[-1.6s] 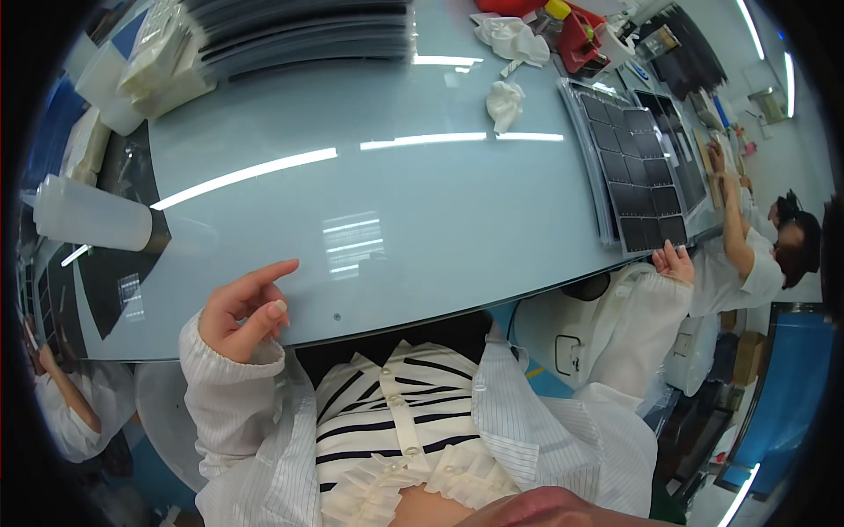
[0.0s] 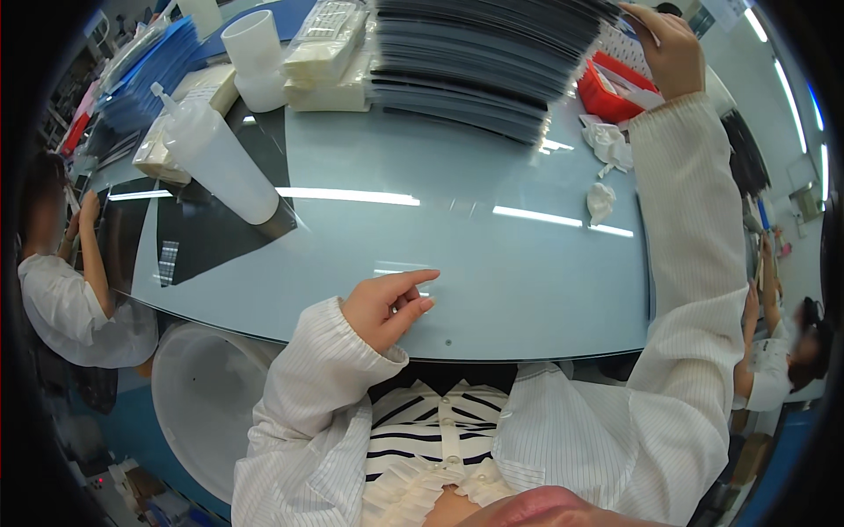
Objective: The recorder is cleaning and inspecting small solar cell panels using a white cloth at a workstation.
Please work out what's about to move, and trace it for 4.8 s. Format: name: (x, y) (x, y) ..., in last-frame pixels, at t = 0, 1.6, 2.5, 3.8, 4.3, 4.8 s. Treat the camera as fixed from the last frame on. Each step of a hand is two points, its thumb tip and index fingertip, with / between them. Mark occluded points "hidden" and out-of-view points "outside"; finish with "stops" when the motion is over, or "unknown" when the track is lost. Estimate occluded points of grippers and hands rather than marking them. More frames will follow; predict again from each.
clear sheet of dark panels: (508, 13) (524, 311) (522, 308) (512, 328) (519, 322) (511, 317)
small dark panel: hidden (462, 287) (477, 278) (454, 309) (461, 310) (452, 295)
left hand: (423, 304)/(436, 274) (426, 311)/(433, 308) (437, 312)/(434, 313) (436, 282)/(438, 301) (429, 267)/(434, 303) (436, 265)/(436, 247)
right hand: (646, 27)/(643, 10) (595, 315)/(589, 320) (601, 306)/(597, 316) (588, 318)/(585, 324) (577, 314)/(568, 319) (585, 316)/(574, 313)

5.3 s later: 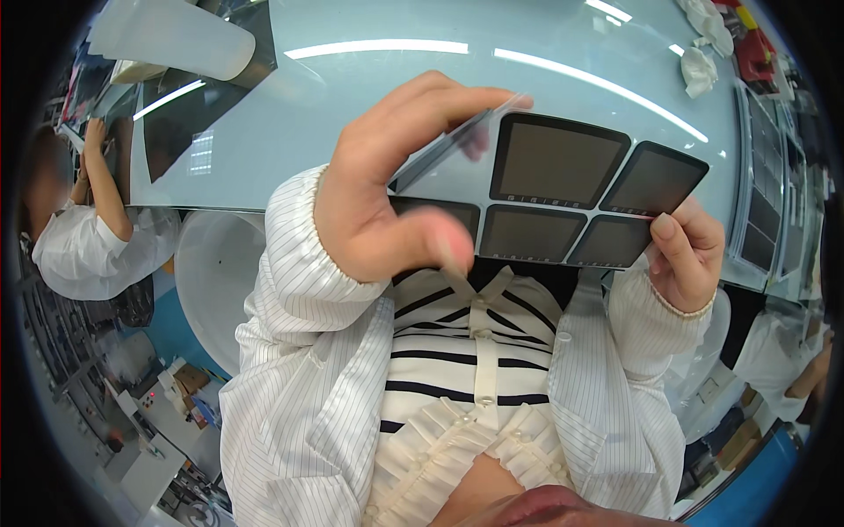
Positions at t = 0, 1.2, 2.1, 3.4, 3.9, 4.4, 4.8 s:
clear sheet of dark panels: (547, 211) (542, 191) (517, 190) (559, 185) (581, 204) (611, 153) (602, 143)
small dark panel: (442, 149) (316, 139) (286, 138) (362, 179) (375, 187) (384, 198) (365, 201)
small dark panel: hidden (429, 218) (419, 216) (469, 170) (493, 186) (517, 110) (499, 103)
small dark panel: hidden hidden hidden (450, 233) (467, 250) (490, 192) (473, 190)
left hand: (436, 261)/(495, 99) (344, 106)/(386, 118) (332, 113)/(330, 54) (418, 151)/(431, 151) (438, 167)/(454, 166) (442, 184)/(471, 178) (422, 187)/(450, 173)
right hand: (659, 220)/(648, 222) (671, 208)/(660, 206) (657, 197)/(647, 201) (735, 164)/(723, 134) (745, 181)/(731, 147) (774, 160)/(765, 126) (778, 142)/(763, 104)

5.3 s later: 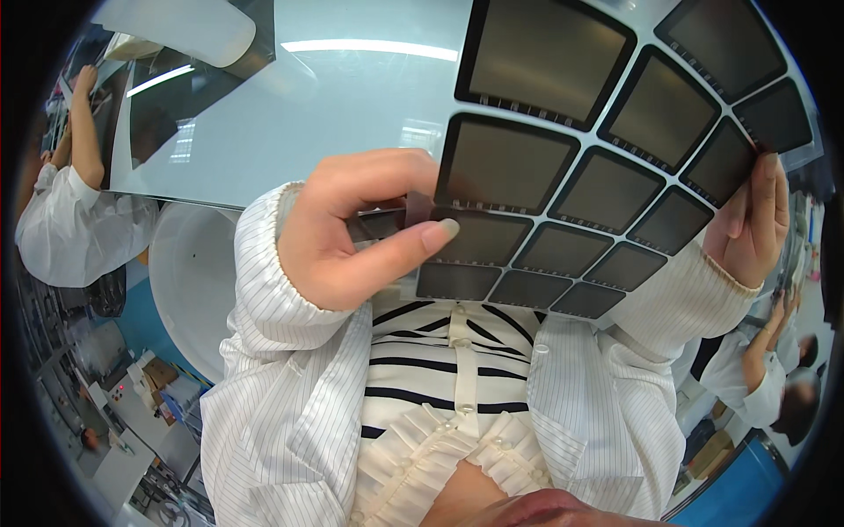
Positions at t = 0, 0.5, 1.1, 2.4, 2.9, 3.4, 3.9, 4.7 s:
clear sheet of dark panels: (607, 191) (574, 232) (596, 195) (561, 203) (553, 163) (582, 137) (610, 79) (623, 94)
small dark panel: (376, 224) (391, 223) (368, 190) (271, 177) (287, 166) hidden hidden hidden
small dark panel: (505, 165) (484, 233) (516, 152) (388, 257) (271, 115) (345, 168) (332, 206) hidden
small dark panel: (481, 237) (469, 308) (483, 240) (456, 284) (437, 167) (429, 160) (438, 97) (471, 101)
left hand: (443, 225)/(464, 207) (437, 262)/(469, 233) (460, 195)/(462, 188) (346, 199)/(340, 211) (233, 108)/(270, 64) (351, 89)/(413, 136) (365, 155)/(388, 158) (372, 199)/(361, 238)
right hand: (772, 178)/(763, 140) (625, 138)/(599, 130) (685, 118)/(665, 103) (702, 143)/(689, 119) (726, 148)/(721, 122) (757, 128)/(753, 104) unknown

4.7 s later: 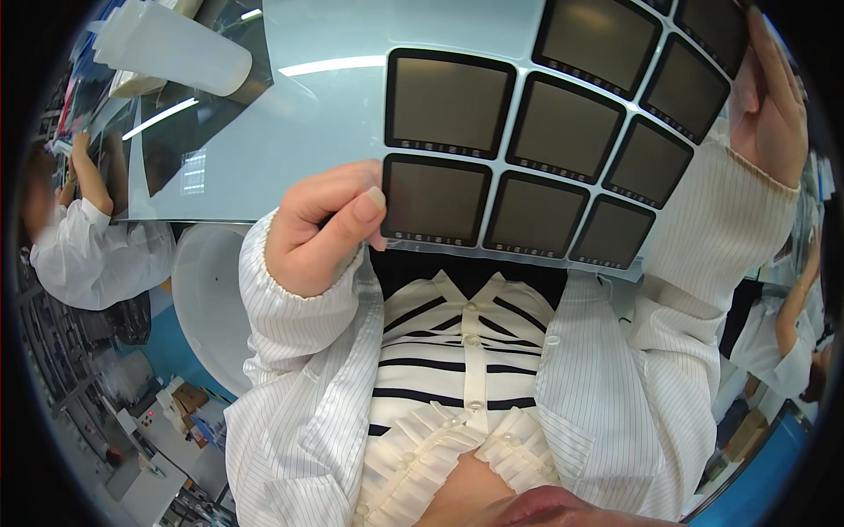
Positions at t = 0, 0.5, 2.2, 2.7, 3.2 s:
clear sheet of dark panels: (587, 72) (628, 95) (584, 98) (599, 77) (648, 75)
small dark panel: (448, 103) (506, 117) (473, 84) (472, 58) (533, 50)
left hand: (374, 202)/(369, 240) (420, 220)/(408, 254) (386, 206)/(396, 226) (380, 189)/(388, 211) (432, 194)/(423, 204)

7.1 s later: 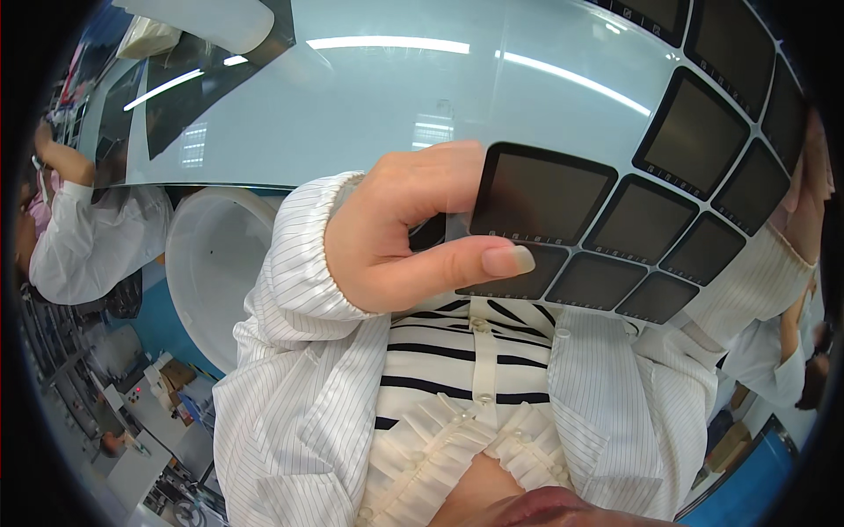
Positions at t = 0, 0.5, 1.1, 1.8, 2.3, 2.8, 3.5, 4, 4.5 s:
clear sheet of dark panels: (686, 132) (646, 147) (676, 133) (667, 127) (656, 131) (635, 121) (713, 56) hidden hidden
small dark panel: (543, 194) (572, 267) (564, 210) (549, 212) (556, 217) (536, 219) (125, 213) (225, 244) hidden
left hand: (508, 264)/(514, 232) (549, 284)/(556, 275) (517, 263)/(522, 248) (511, 276)/(495, 241) (522, 262)/(521, 211) (500, 222)/(506, 172) (116, 251)/(131, 245) (216, 252)/(222, 248) (169, 184)/(178, 170)

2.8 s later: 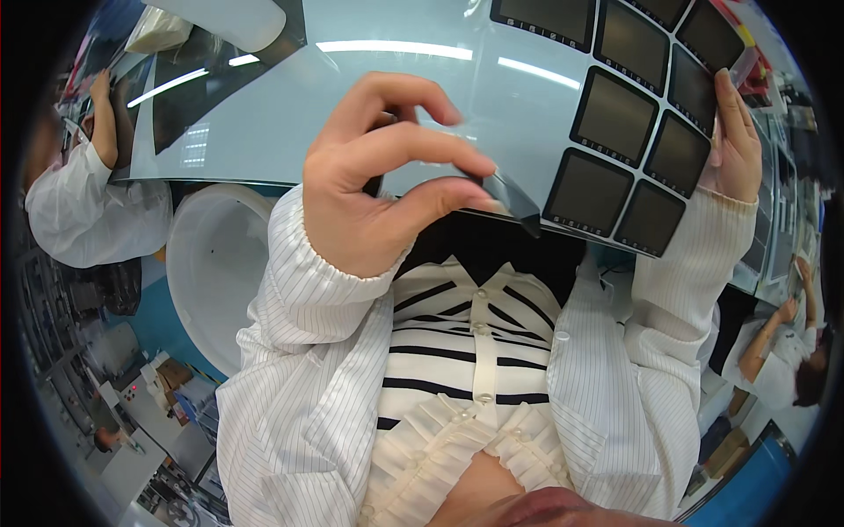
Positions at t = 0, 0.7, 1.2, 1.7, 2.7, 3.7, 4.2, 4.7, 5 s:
clear sheet of dark panels: (616, 116) (686, 44) hidden hidden (530, 92) (515, 109) (508, 109) (484, 92) (490, 99)
small dark panel: (510, 198) (131, 198) (225, 246) hidden hidden hidden hidden hidden hidden
crumpled white cloth: hidden hidden hidden hidden (699, 76) (526, 176) (611, 67) (495, 174) (579, 62)
left hand: (477, 203)/(478, 153) (120, 234)/(134, 230) (216, 254)/(222, 250) (172, 184)/(181, 171) (448, 159)/(471, 105) (445, 9)/outside (447, 5)/outside (427, 3)/outside (431, 12)/outside
right hand: (726, 92)/(709, 67) (772, 102)/(776, 69) unknown

